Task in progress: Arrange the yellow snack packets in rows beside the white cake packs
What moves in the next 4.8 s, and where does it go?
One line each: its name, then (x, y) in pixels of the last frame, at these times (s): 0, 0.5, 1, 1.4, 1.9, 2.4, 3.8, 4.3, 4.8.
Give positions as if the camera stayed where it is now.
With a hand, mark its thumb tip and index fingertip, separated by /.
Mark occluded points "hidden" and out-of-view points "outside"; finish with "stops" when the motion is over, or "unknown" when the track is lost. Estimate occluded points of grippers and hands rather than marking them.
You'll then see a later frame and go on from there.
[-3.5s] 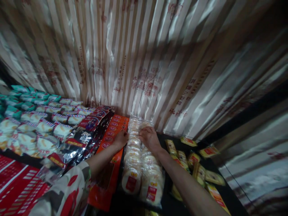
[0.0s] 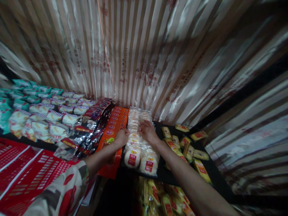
row of white cake packs: (148, 144) (148, 144) (148, 144) (148, 144) (148, 144) (148, 144) (147, 137) stops
left hand: (128, 134)/(129, 135) (127, 133)/(127, 134) (128, 141)/(128, 142) (128, 138)/(128, 140) (129, 147)/(126, 149) (126, 145)/(126, 148) (143, 109)/(142, 110) stops
right hand: (139, 132)/(139, 133) (139, 135)/(139, 136) (138, 134)/(139, 135) (138, 139)/(139, 138) (138, 139)/(139, 140) (136, 145)/(139, 142) (151, 112)/(151, 113) (151, 114)/(151, 116) (152, 114)/(153, 116)

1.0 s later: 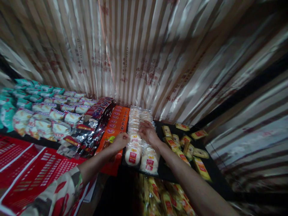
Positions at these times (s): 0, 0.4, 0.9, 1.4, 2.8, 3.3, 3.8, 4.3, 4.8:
row of white cake packs: (149, 143) (149, 143) (149, 143) (149, 143) (148, 136) stops
left hand: (129, 140)/(129, 140) (128, 137)/(128, 139) (130, 145)/(127, 147) (127, 143)/(127, 146) (143, 108)/(143, 109) (144, 108)/(144, 109) (143, 110)/(143, 111) (144, 109)/(144, 110) (145, 112)/(145, 114)
right hand: (139, 133)/(139, 134) (138, 137)/(140, 137) (138, 138)/(140, 138) (137, 143)/(140, 141) (152, 111)/(152, 112) (151, 114)/(152, 115) stops

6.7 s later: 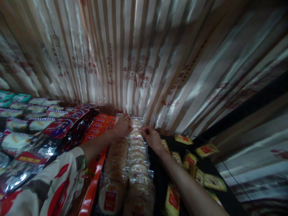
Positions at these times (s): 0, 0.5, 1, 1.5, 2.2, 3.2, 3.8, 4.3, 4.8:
row of white cake packs: (138, 159) (138, 160) (138, 160) (138, 162) (138, 165) (138, 167) (138, 168) stops
left hand: (132, 129)/(131, 129) (131, 128)/(131, 129) (132, 130)/(132, 129) (133, 133)/(132, 135) (133, 138)/(133, 138) (134, 140)/(132, 138) (132, 142)/(131, 143) (135, 152)/(134, 148) (133, 150)/(132, 149)
right hand: (141, 130)/(142, 132) (141, 138)/(142, 140) (141, 136)/(139, 136) (142, 141)/(144, 145) (144, 138)/(145, 139) (145, 145)/(145, 149) (141, 152)/(142, 155) (143, 148)/(144, 151) (145, 160)/(148, 160)

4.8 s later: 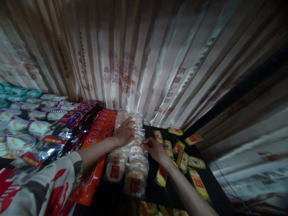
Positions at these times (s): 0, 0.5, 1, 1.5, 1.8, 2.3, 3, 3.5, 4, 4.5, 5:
left hand: (133, 137)/(132, 137) (133, 136)/(131, 138) (131, 139)/(131, 140) (132, 140)/(131, 139) (131, 146)/(132, 140) (132, 146)/(131, 141) (134, 154)/(134, 146) (134, 153)/(133, 148) (134, 154)/(133, 151) (114, 197)/(114, 177) (116, 182)/(115, 166)
right hand: (142, 144)/(145, 145) (143, 142)/(144, 144) (142, 148)/(145, 153) (141, 147)/(142, 151) (142, 146)/(143, 150) (140, 158)/(145, 165) (141, 153)/(144, 159) (140, 177)/(145, 183) (142, 170)/(146, 179) (140, 173)/(143, 172) (140, 174)/(144, 162)

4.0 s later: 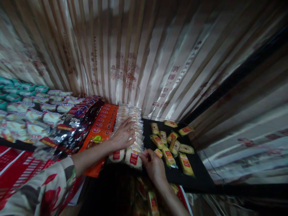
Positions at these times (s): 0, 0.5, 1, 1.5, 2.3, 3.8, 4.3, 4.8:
row of white cake packs: (135, 137) (134, 137) (134, 137) (134, 137) (133, 134) (132, 132) stops
left hand: (134, 140)/(133, 138) (118, 172)/(117, 157) (119, 162)/(118, 149) (115, 159)/(110, 147) (115, 148)/(116, 141) unknown
right hand: (140, 152)/(144, 160) (139, 154)/(142, 154) (139, 156)/(142, 148) (134, 163)/(142, 150) (118, 153)/(133, 142) stops

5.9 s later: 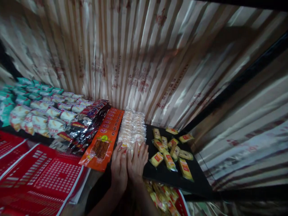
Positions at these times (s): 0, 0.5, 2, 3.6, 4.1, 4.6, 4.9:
left hand: (123, 154)/(126, 149) (144, 159)/(138, 144) (141, 151)/(135, 140) (137, 151)/(132, 139) (138, 151)/(131, 137) (140, 150)/(133, 138) (137, 150)/(132, 139)
right hand: (130, 152)/(138, 142) (159, 143)/(156, 139) (153, 120)/(146, 118) (150, 120)/(142, 118) unknown

